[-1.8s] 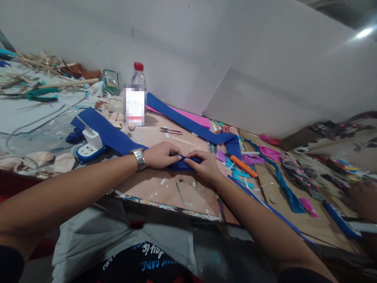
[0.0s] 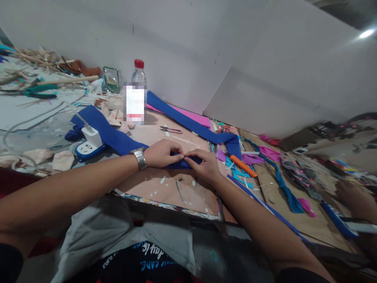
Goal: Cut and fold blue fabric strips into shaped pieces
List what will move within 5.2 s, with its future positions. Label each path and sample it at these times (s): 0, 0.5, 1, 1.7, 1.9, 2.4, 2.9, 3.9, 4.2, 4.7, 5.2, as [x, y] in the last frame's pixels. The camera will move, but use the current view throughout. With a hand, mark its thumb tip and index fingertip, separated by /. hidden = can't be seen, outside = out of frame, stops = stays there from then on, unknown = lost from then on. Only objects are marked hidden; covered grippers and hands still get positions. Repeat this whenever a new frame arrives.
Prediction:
left hand: [184, 156]/[182, 159] [185, 158]/[183, 159] [186, 156]/[183, 159] [184, 153]/[181, 157] [183, 153]/[180, 154] [179, 167]/[185, 146] [177, 156]/[182, 155] [173, 145]/[176, 146] [177, 155]/[180, 155] [182, 154]/[179, 159] [184, 155]/[183, 160]
right hand: [185, 158]/[184, 157] [184, 157]/[184, 159] [186, 157]/[187, 159] [189, 156]/[191, 158] [190, 153]/[192, 156] [192, 150]/[192, 152] [185, 157]/[186, 155] [194, 155]/[193, 143] [187, 158]/[186, 152] [186, 158]/[185, 156] [186, 158]/[186, 158]

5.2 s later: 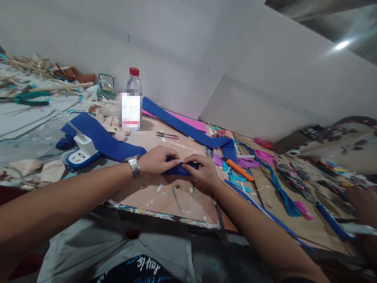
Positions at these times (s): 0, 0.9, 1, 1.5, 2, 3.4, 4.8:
left hand: [181, 161]/[179, 166] [180, 162]/[180, 166] [181, 163]/[181, 166] [181, 163]/[180, 167] [181, 163]/[180, 168] [173, 163]/[176, 166] [177, 162]/[175, 160]

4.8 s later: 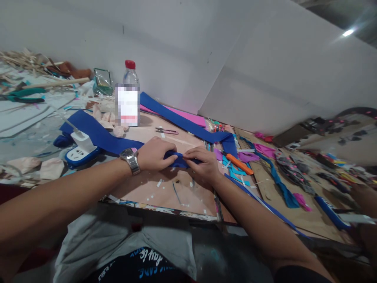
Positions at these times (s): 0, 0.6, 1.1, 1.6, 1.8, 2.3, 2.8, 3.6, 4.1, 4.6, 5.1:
left hand: [177, 157]/[175, 156] [178, 157]/[176, 159] [180, 157]/[177, 159] [179, 158]/[178, 160] [180, 159]/[178, 160] [180, 161]/[177, 162] [179, 160]/[177, 162] [171, 144]/[171, 148] [173, 147]/[172, 152] [175, 150]/[174, 155] [175, 152]/[175, 156]
right hand: [185, 158]/[183, 159] [183, 159]/[181, 159] [182, 158]/[180, 157] [182, 158]/[181, 158] [182, 159]/[182, 160] [182, 161]/[182, 163] [181, 162]/[181, 163] [196, 145]/[191, 150] [196, 148]/[196, 160] [196, 152]/[187, 152] [194, 148]/[188, 144]

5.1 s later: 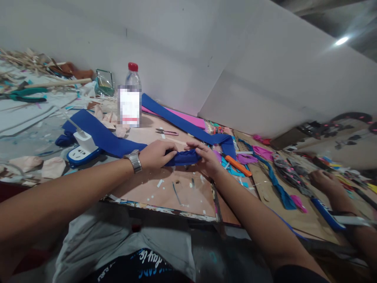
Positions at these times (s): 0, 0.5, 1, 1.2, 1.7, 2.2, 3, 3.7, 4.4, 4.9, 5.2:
left hand: [176, 153]/[175, 157] [178, 158]/[178, 161] [177, 160]/[177, 162] [176, 161]/[175, 165] [172, 161]/[177, 165] [171, 162]/[175, 165] [178, 160]/[176, 163] [179, 160]/[177, 162] stops
right hand: [195, 150]/[188, 145] [180, 161]/[179, 159] [181, 160]/[182, 161] [180, 161]/[181, 161] [181, 162]/[179, 161] [182, 163]/[179, 162] [180, 162]/[179, 160] [181, 160]/[180, 160] [182, 164]/[183, 164] stops

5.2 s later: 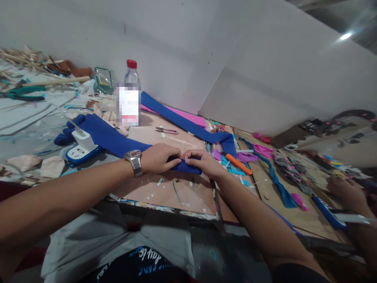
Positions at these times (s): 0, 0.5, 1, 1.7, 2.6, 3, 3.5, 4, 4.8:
left hand: [180, 161]/[178, 162] [171, 156]/[173, 157] [167, 149]/[170, 149] [179, 160]/[177, 164] [179, 157]/[173, 164] [180, 159]/[176, 163] [182, 161]/[180, 164] [182, 160]/[179, 163] [178, 161]/[175, 165]
right hand: [184, 162]/[185, 164] [185, 160]/[187, 162] [190, 154]/[192, 156] [181, 162]/[181, 162] [183, 161]/[181, 161] [182, 160]/[180, 159] [183, 164]/[184, 165] [183, 162]/[184, 163] [181, 161]/[179, 161]

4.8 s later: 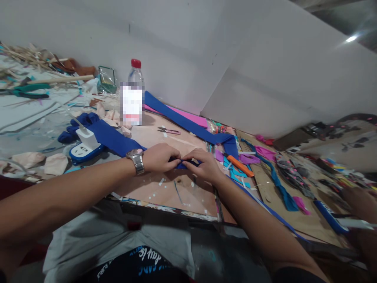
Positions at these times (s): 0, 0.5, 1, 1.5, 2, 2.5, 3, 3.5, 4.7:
left hand: [180, 162]/[177, 165] [179, 163]/[178, 164] [175, 159]/[179, 163] [179, 163]/[179, 164] [175, 160]/[175, 161] [176, 156]/[176, 160] [179, 159]/[178, 162] [178, 154]/[177, 158] [175, 147]/[176, 152]
right hand: [183, 162]/[182, 162] [184, 161]/[183, 162] [185, 162]/[183, 161] [185, 161]/[183, 161] [185, 160]/[185, 161] [182, 165]/[183, 162] [186, 162]/[186, 163] [187, 159]/[186, 158] [201, 148]/[205, 147]

